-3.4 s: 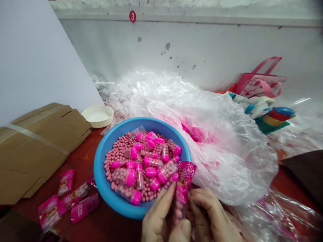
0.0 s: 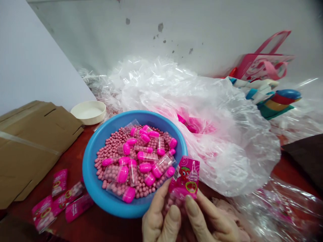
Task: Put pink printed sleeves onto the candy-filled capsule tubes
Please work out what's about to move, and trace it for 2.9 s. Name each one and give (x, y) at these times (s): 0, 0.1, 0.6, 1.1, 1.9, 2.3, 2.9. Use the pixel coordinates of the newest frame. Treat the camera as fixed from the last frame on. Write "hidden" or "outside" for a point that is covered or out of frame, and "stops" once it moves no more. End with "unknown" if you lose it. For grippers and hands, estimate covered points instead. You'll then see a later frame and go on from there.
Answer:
clear candy tube with pink cap: hidden hidden hidden (168, 207) (175, 209) (172, 206) (172, 209)
pink printed sleeve: hidden hidden (188, 191) (189, 196) (196, 197) (194, 194) (196, 197)

